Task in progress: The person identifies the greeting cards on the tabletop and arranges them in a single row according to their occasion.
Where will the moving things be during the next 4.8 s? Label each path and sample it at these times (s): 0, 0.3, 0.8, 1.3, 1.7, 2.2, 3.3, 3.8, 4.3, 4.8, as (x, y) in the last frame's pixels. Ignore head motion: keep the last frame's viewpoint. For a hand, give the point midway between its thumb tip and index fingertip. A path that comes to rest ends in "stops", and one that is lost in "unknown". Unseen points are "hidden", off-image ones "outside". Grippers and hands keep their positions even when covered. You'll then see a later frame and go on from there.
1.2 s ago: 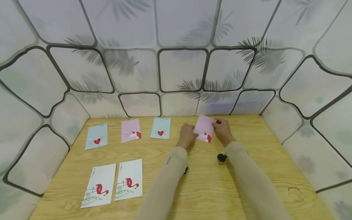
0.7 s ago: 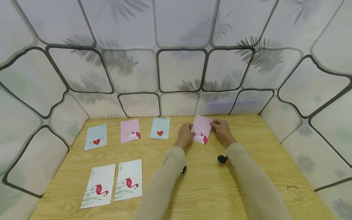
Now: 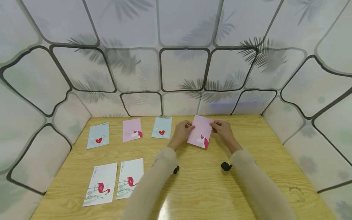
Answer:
pink unicorn greeting card: (200, 132) (198, 135) (191, 139) (185, 144) (179, 148) (169, 154) (159, 166) (157, 167) stops
left hand: (194, 126) (191, 126) (185, 123) (180, 126) (173, 129) (161, 135) (149, 149) (148, 152) stops
right hand: (210, 124) (208, 126) (201, 129) (196, 132) (190, 135) (180, 139) (166, 149) (165, 153) stops

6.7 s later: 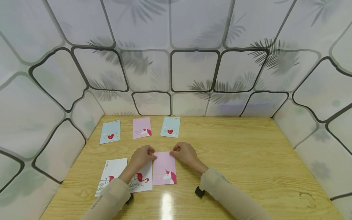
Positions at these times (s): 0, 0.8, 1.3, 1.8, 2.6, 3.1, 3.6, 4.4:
left hand: (155, 155) (151, 148) (133, 126) (126, 115) (131, 122) (132, 124) stops
right hand: (171, 152) (172, 147) (166, 126) (155, 116) (148, 120) (148, 122) (149, 121) (149, 125)

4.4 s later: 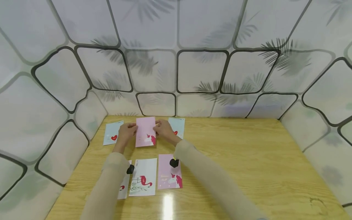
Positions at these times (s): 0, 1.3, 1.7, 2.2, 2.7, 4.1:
pink unicorn greeting card: (146, 131) (170, 141) (178, 148) (183, 153) (188, 155) (198, 164)
left hand: (137, 125) (160, 131) (167, 134) (173, 138) (179, 139) (189, 147)
right hand: (154, 126) (178, 126) (185, 131) (190, 136) (196, 137) (205, 147)

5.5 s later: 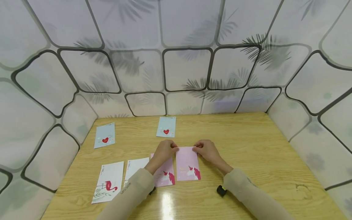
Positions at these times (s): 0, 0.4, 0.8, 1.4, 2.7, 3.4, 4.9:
left hand: (177, 149) (178, 150) (177, 151) (177, 152) (154, 123) (154, 116) (159, 126)
right hand: (193, 148) (193, 149) (192, 150) (192, 150) (192, 125) (181, 113) (171, 117)

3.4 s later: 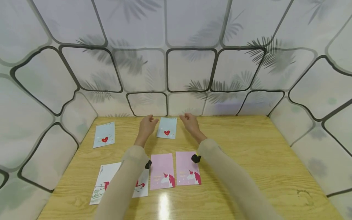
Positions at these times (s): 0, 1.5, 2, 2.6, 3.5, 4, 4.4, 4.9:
light blue greeting card with red heart: (167, 128) (168, 127) (170, 125) (177, 118) (191, 132) (198, 143) (203, 148) (210, 154)
left hand: (155, 117) (160, 126) (162, 120) (166, 107) (179, 119) (186, 127) (191, 131) (198, 137)
right hand: (182, 114) (172, 118) (173, 118) (181, 107) (198, 118) (205, 127) (210, 132) (216, 137)

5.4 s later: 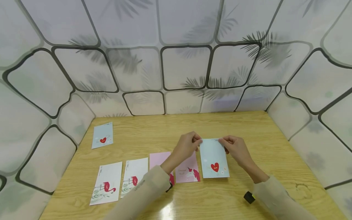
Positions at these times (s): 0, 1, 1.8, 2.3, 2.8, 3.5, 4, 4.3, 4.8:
left hand: (202, 141) (204, 147) (202, 148) (202, 149) (201, 149) (201, 149) (201, 145) (196, 138) (181, 129)
right hand: (219, 141) (220, 147) (219, 150) (219, 150) (219, 150) (219, 149) (220, 145) (222, 140) (219, 131)

